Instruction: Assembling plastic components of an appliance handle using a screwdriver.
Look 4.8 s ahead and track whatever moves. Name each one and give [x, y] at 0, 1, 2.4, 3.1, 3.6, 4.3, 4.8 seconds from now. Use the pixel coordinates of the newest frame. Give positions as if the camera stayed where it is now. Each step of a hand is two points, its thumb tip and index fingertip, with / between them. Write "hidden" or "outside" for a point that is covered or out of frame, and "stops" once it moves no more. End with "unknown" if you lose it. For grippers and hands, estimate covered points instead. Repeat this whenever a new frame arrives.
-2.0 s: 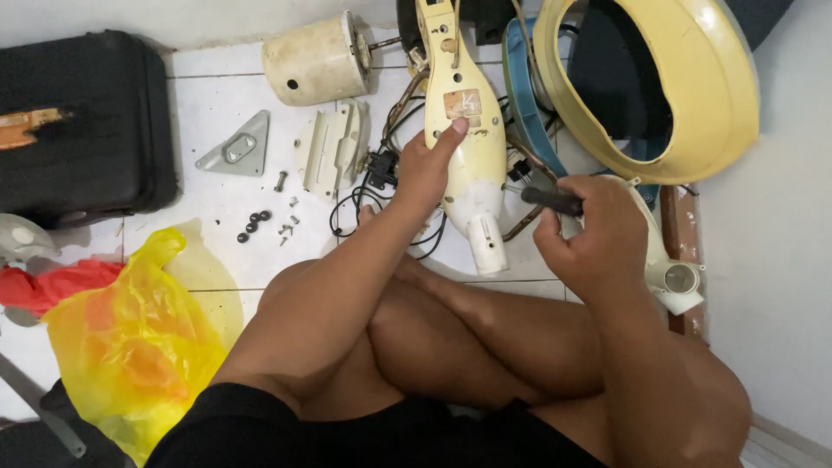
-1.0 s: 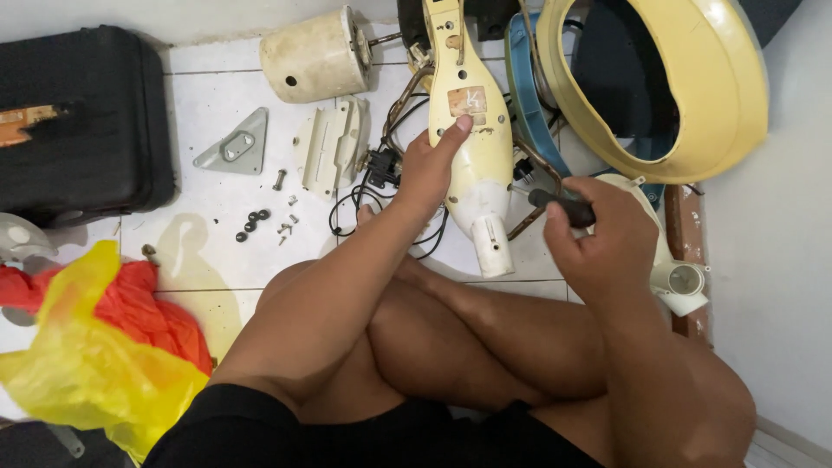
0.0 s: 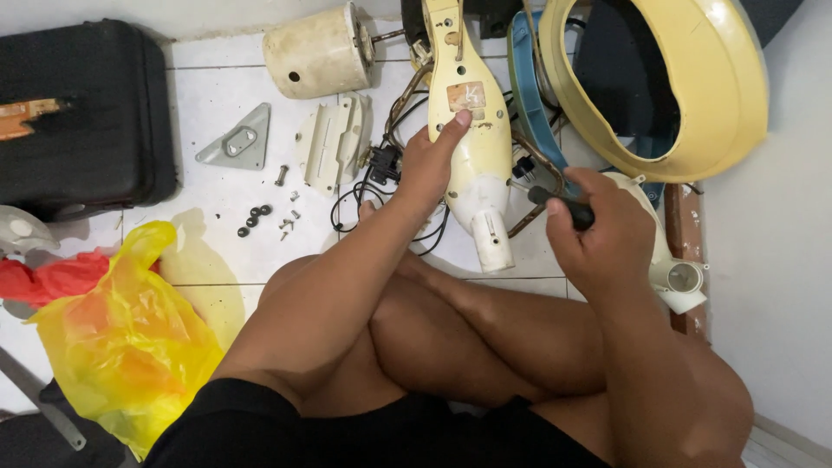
yellow plastic appliance handle housing: [469, 124] [505, 125] [507, 125] [503, 129] [501, 132] [503, 131] [495, 137]
off-white plastic cover piece: [322, 146] [322, 146] [364, 144] [334, 144] [344, 138] [398, 82] [411, 78]
off-white plastic cover piece: [355, 134] [355, 134] [385, 126] [374, 135] [374, 135] [383, 137] [361, 136]
left hand: [472, 112]/[466, 137] [493, 114]/[486, 123] [343, 168]/[346, 166] [286, 147]/[286, 153] [329, 149]/[319, 148] [364, 104]/[365, 83] [298, 142]/[301, 140]
right hand: [556, 202]/[569, 171] [558, 217]/[503, 189] [547, 199]/[507, 181] [541, 196]/[501, 177] [539, 203]/[504, 189] [540, 209]/[505, 183] [531, 209]/[501, 193]

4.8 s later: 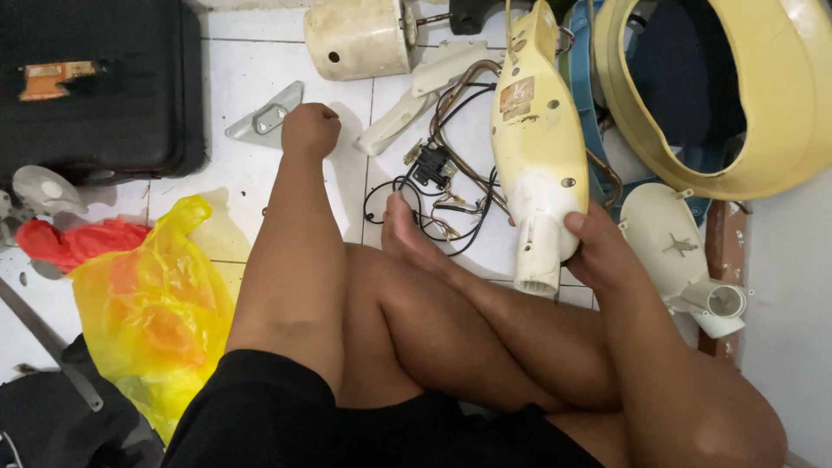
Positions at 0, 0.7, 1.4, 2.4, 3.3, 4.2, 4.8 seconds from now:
yellow plastic appliance handle housing: [538, 135] [542, 139] [537, 140] [557, 124] [554, 133] [548, 137] [573, 130]
black-handled screwdriver: hidden hidden [565, 264] [582, 241] [607, 210] [607, 209] [589, 221]
left hand: [329, 124]/[332, 122] [309, 142]/[306, 145] [328, 132]/[337, 133] [527, 126]/[502, 122] [473, 152]/[485, 137] [339, 107]/[353, 113] [529, 63]/[541, 81]
right hand: [570, 215]/[536, 194] [570, 220]/[539, 193] [568, 216]/[537, 190] [552, 199]/[576, 163] [561, 207]/[592, 166] [568, 217]/[591, 168] [610, 237]/[571, 192]

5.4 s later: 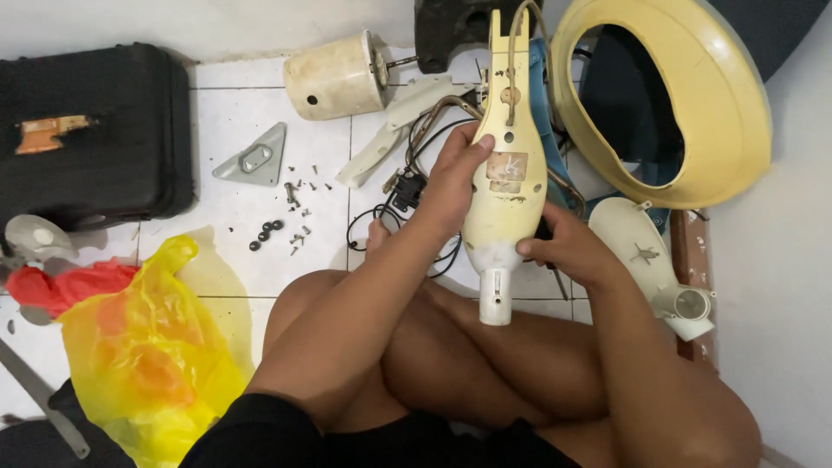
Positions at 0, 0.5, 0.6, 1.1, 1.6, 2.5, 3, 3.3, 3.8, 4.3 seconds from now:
yellow plastic appliance handle housing: [507, 175] [514, 183] [513, 188] [497, 197] [519, 219] [515, 224] [516, 223] [517, 222] [519, 221] [510, 219]
black-handled screwdriver: [547, 247] [550, 252] [549, 255] [604, 214] [598, 204] [553, 217] [551, 213] [563, 207] [570, 211] [573, 212]
left hand: [485, 137]/[489, 128] [493, 143]/[497, 136] [506, 145]/[504, 138] [473, 136]/[492, 148] [493, 163]/[516, 171] [509, 162]/[510, 172] [511, 164]/[510, 173] [512, 164]/[507, 175] [511, 157]/[508, 168] [503, 149]/[523, 165]
right hand: [519, 253]/[514, 214] [525, 271]/[517, 213] [524, 271]/[515, 223] [611, 219]/[605, 176] [604, 225]/[654, 206] [535, 222]/[577, 222] [546, 220]/[557, 213] [563, 211]/[598, 221] [559, 225]/[581, 207] [590, 218]/[583, 237]

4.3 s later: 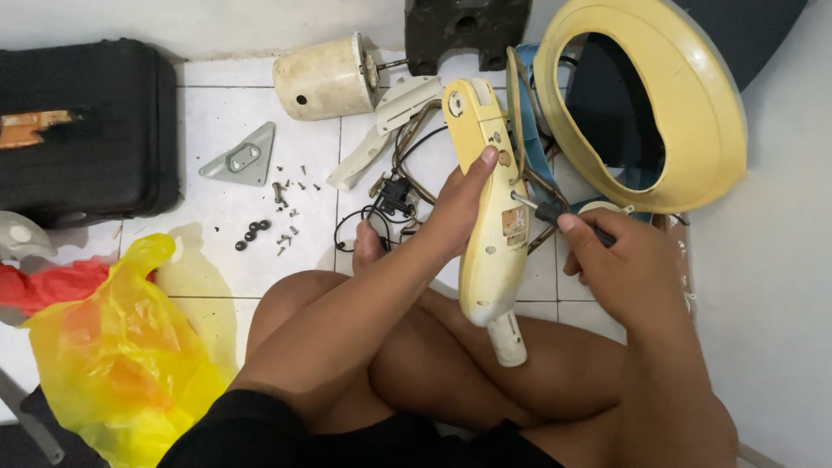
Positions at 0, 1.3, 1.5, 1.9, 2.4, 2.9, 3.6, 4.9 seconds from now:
yellow plastic appliance handle housing: [495, 224] [488, 214] [486, 212] [487, 211] [487, 211] [487, 212] [492, 213] [480, 209]
black-handled screwdriver: [556, 216] [547, 206] [552, 209] [553, 208] [553, 209] [555, 211] [556, 210] [540, 199]
left hand: [488, 155]/[507, 170] [509, 140]/[497, 161] [507, 139]/[496, 158] [499, 150]/[498, 163] [497, 153]/[503, 169] [512, 177]/[509, 164] [538, 175]/[515, 156] [509, 163]/[492, 155]
right hand: [572, 222]/[566, 240] [551, 215]/[562, 198] [533, 220]/[563, 187] [565, 225]/[568, 223] [560, 228]/[599, 169] [574, 235]/[575, 227] [580, 209]/[564, 227] [551, 205]/[561, 203]

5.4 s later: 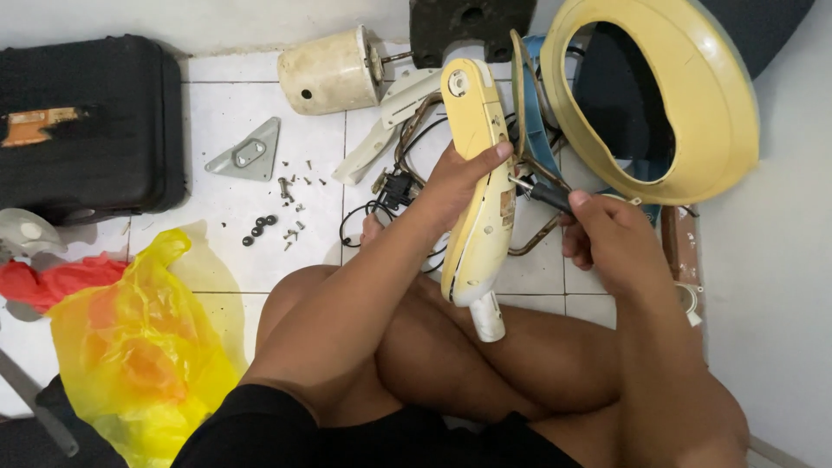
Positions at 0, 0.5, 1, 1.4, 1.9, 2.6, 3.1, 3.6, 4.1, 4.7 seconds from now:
yellow plastic appliance handle housing: [485, 202] [487, 199] [488, 200] [482, 199] [482, 193] [477, 170] [481, 174] [489, 175] [484, 189] [530, 217]
black-handled screwdriver: [550, 195] [552, 192] [554, 201] [556, 192] [550, 188] [539, 198] [546, 202] [545, 210] [548, 201] [580, 250]
left hand: [515, 149]/[497, 143] [509, 147]/[497, 143] [507, 153]/[507, 147] [506, 146]/[494, 143] [518, 144]/[499, 138] [518, 168]/[490, 122] [527, 152]/[505, 127] [533, 162]/[510, 130] [535, 163]/[508, 134] [574, 231]/[551, 157]
right hand: [581, 195]/[565, 219] [569, 196]/[570, 194] [584, 205]/[574, 225] [545, 205]/[577, 189] [576, 195]/[566, 217] [562, 215]/[559, 244] [548, 216]/[560, 214] [558, 206]/[537, 208] [544, 209]/[559, 194] [579, 262]/[562, 263]

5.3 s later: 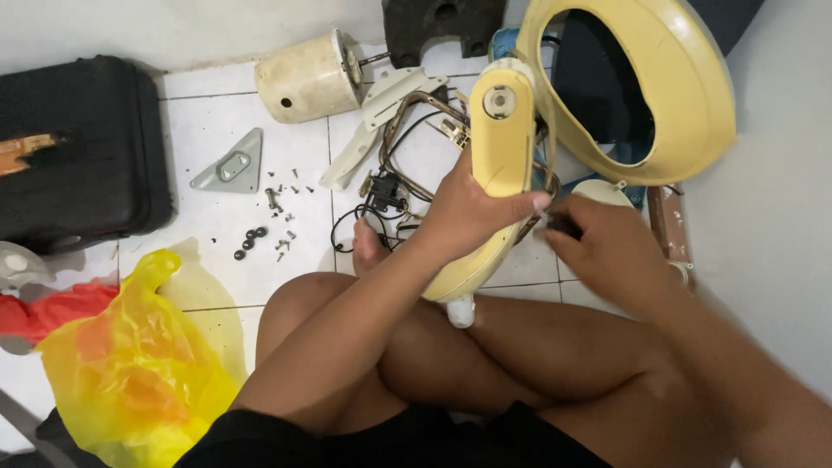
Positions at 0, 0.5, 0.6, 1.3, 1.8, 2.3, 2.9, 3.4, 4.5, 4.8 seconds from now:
yellow plastic appliance handle housing: [491, 205] [475, 197] [476, 197] [475, 199] [479, 201] [478, 200] [481, 203] [474, 196] [460, 220] [465, 238]
black-handled screwdriver: [559, 225] [550, 218] [553, 225] [540, 217] [542, 223] [550, 225] [553, 236] [552, 224] [502, 346] [484, 372]
left hand: [551, 201]/[512, 148] [526, 179]/[494, 138] [523, 178]/[492, 138] [525, 186]/[501, 139] [528, 195]/[508, 141] [529, 192]/[509, 144] [528, 196]/[515, 145] [518, 177]/[507, 143] [407, 140]/[479, 139] [431, 167]/[485, 151]
right hand: [548, 235]/[556, 225] [552, 200]/[543, 234] [550, 211]/[540, 241] [538, 231]/[543, 232] [546, 226]/[535, 227] [530, 243]/[549, 213] [525, 254]/[565, 211] [571, 251]/[591, 242] [476, 373]/[523, 291] [463, 390]/[488, 332]

